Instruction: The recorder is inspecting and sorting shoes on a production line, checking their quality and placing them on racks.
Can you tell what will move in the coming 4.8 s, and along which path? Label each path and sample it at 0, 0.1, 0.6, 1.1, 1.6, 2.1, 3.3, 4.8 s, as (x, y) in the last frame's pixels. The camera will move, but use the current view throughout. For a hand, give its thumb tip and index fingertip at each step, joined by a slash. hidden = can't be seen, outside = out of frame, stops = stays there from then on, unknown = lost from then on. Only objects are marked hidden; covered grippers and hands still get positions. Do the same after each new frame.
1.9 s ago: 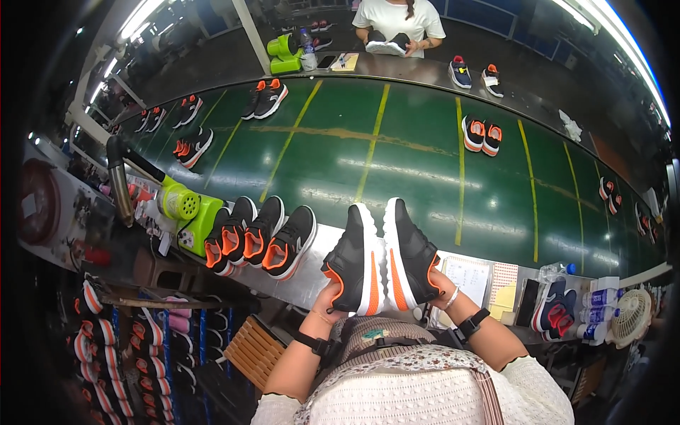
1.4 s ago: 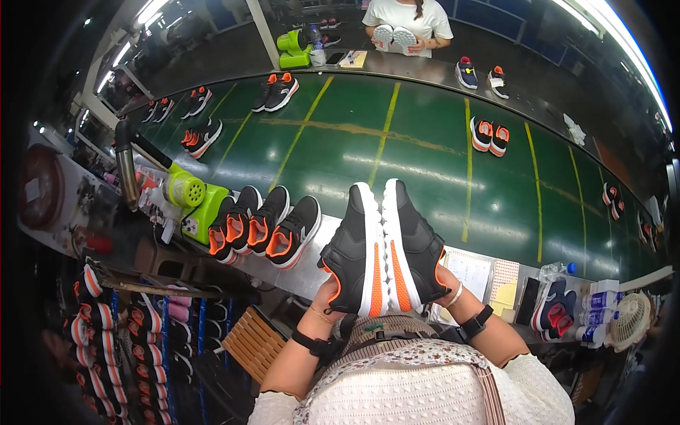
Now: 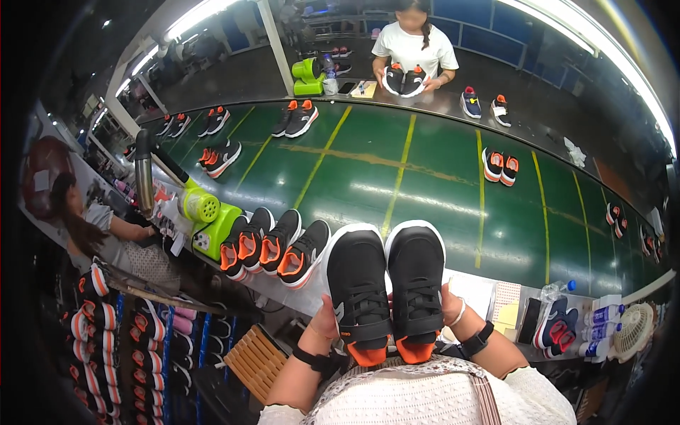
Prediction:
black and orange sneaker: (358, 292) (361, 292) (355, 287) (353, 280) (359, 268) (362, 272) hidden (352, 284)
black and orange sneaker: (415, 289) (418, 290) (416, 284) (420, 273) (417, 267) (413, 270) (358, 255) (380, 282)
left hand: (321, 293)/(364, 289) (321, 295)/(364, 288) (317, 292)/(349, 288) (327, 280)/(334, 266) (342, 267)/(366, 261) (341, 271)/(366, 263) (397, 304)/(373, 298) (352, 305)/(345, 298)
right hand: (444, 283)/(403, 286) (445, 284)/(405, 287) (443, 280)/(415, 278) (437, 268)/(431, 254) (435, 252)/(408, 252) (433, 251)/(402, 253) (417, 280)/(410, 239) (394, 314)/(385, 299)

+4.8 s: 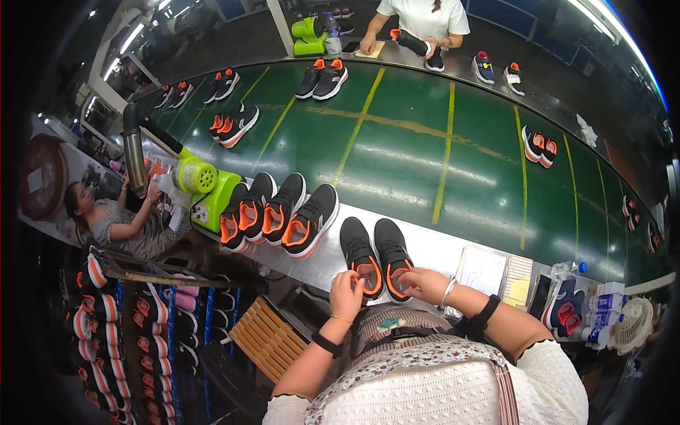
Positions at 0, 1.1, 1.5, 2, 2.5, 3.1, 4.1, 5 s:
black and orange sneaker: (361, 256) (529, 172) stops
black and orange sneaker: (394, 258) (549, 191) stops
black and orange sneaker: (283, 208) (280, 205) (329, 230) (371, 258) (368, 258) (369, 245) stops
black and orange sneaker: (311, 221) (310, 220) (369, 231) (405, 250) (403, 251) (407, 243) (155, 231) (189, 220)
left hand: (363, 282)/(355, 273) (290, 263)/(283, 239) (363, 272)/(349, 256) (363, 283)/(354, 273) (371, 280)/(351, 262) (350, 264)/(344, 248) (155, 239)/(169, 228) (189, 225)/(210, 217)
right hand: (408, 293)/(399, 276) (509, 231)/(517, 212) (429, 274)/(433, 257) (413, 273)/(420, 246) (413, 273)/(421, 246) (419, 259)/(410, 242) (284, 262)/(285, 241) (283, 249)/(283, 236)

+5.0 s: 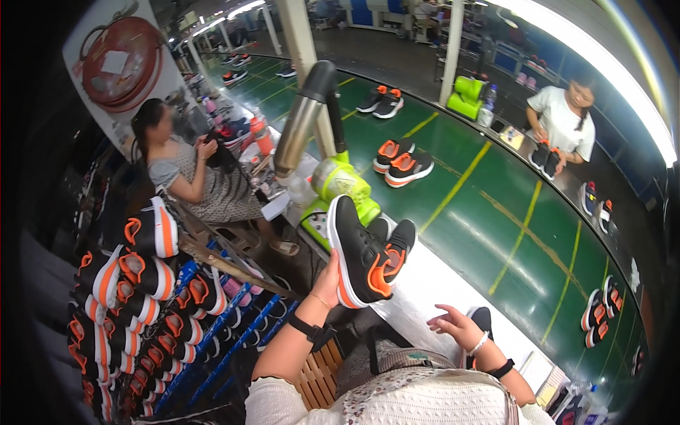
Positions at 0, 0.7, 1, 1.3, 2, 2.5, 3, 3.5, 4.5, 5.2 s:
black and orange sneaker: (479, 327) (465, 336) (466, 333) (484, 320) (498, 327) (490, 322) (491, 320) (496, 334) (490, 346) (487, 338)
black and orange sneaker: (358, 254) (526, 326) (531, 326) (532, 328) (532, 332) (526, 330) (533, 327) (534, 337) (527, 348) (530, 339)
left hand: (335, 249)/(357, 249) (462, 360)/(452, 330) (455, 347)/(456, 329) (473, 333)/(482, 326) (488, 350)/(496, 336) (478, 346)/(486, 331) (472, 351)/(480, 328) (482, 338)/(498, 331) (470, 348)/(484, 335) (479, 339)/(483, 318)
right hand: (439, 323)/(435, 308) (524, 343)/(517, 331) (527, 347)/(525, 330) (530, 345)/(524, 332) (532, 350)/(523, 338) (526, 351)/(517, 341) (531, 355)/(525, 339) (551, 345)/(523, 337) (548, 354)/(522, 342) (546, 348)/(542, 329)

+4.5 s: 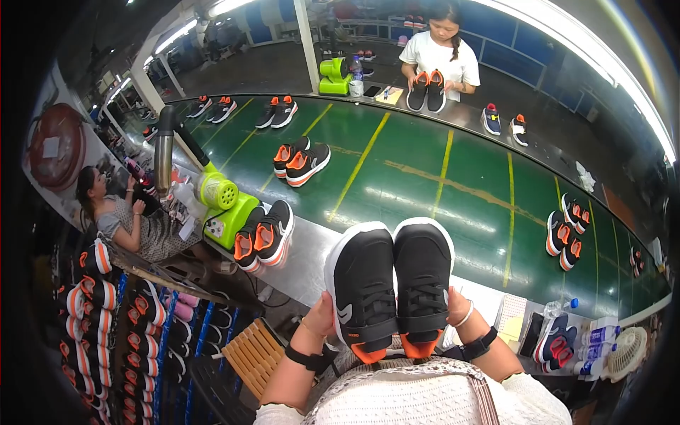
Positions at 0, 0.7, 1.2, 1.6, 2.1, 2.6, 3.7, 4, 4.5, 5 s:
black and orange sneaker: (362, 290) (357, 281) (354, 280) (364, 278) (365, 276) (365, 277) (366, 284) (404, 285) (411, 270) (390, 298)
black and orange sneaker: (423, 286) (425, 274) (424, 275) (412, 276) (410, 274) (406, 274) (394, 278) (399, 249) (434, 230) (403, 283)
left hand: (322, 292)/(354, 281) (332, 281)/(342, 262) (328, 270)/(343, 261) (347, 275)/(366, 269) (351, 275)/(367, 269) (352, 275)/(366, 271) (337, 324)/(340, 322) (343, 348)/(344, 347) (336, 343)/(334, 342) (334, 343)/(332, 343)
right hand: (452, 286)/(417, 281) (446, 279)/(440, 260) (444, 267)/(429, 259) (427, 267)/(402, 266) (423, 268)/(399, 266) (418, 262)/(398, 268) (372, 320)/(379, 303) (430, 258)/(409, 258) (479, 261)/(442, 250) (425, 287)/(423, 285)

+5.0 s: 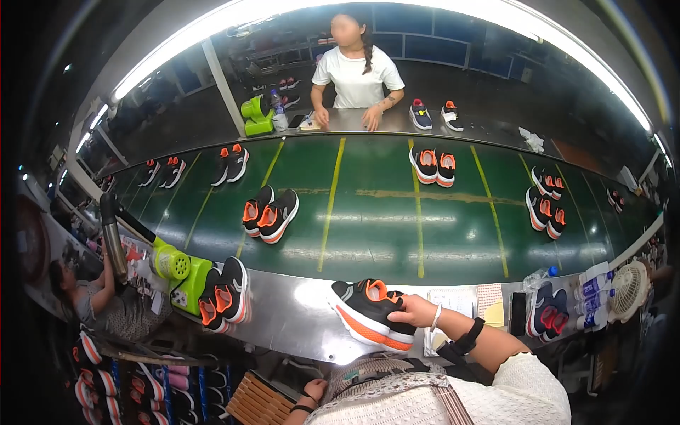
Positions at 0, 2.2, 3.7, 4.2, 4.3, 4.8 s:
black and orange sneaker: (367, 326) (448, 208) stops
black and orange sneaker: (374, 309) (470, 214) stops
black and orange sneaker: (256, 210) (274, 233) (315, 324) (319, 301) stops
black and orange sneaker: (278, 216) (299, 230) (362, 306) (369, 292) (370, 291) (374, 290)
left hand: (327, 382)/(325, 382) (297, 259)/(291, 257) (317, 344)/(315, 328) (320, 317)/(330, 307) stops
right hand: (388, 316)/(388, 312) (389, 349)/(387, 349) (377, 316)/(373, 305) (380, 300)/(367, 297) stops

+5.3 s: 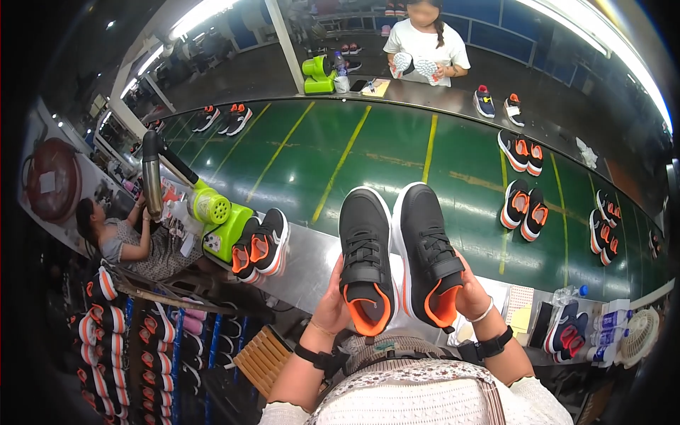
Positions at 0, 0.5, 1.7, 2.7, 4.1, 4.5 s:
black and orange sneaker: (367, 259) (374, 277) (367, 284) (362, 273) (348, 269) (348, 266)
black and orange sneaker: (428, 255) (429, 278) (434, 281) (412, 269) (396, 264) (395, 262)
left hand: (340, 287)/(351, 260) (341, 282)/(380, 277) (331, 290)/(349, 273) (343, 273)/(366, 264) (335, 263)/(355, 255) (327, 259)/(351, 251)
right hand: (466, 285)/(449, 247) (460, 277)/(417, 281) (462, 280)/(437, 272) (428, 257)/(403, 256) (423, 253)/(387, 255) (420, 251)/(386, 253)

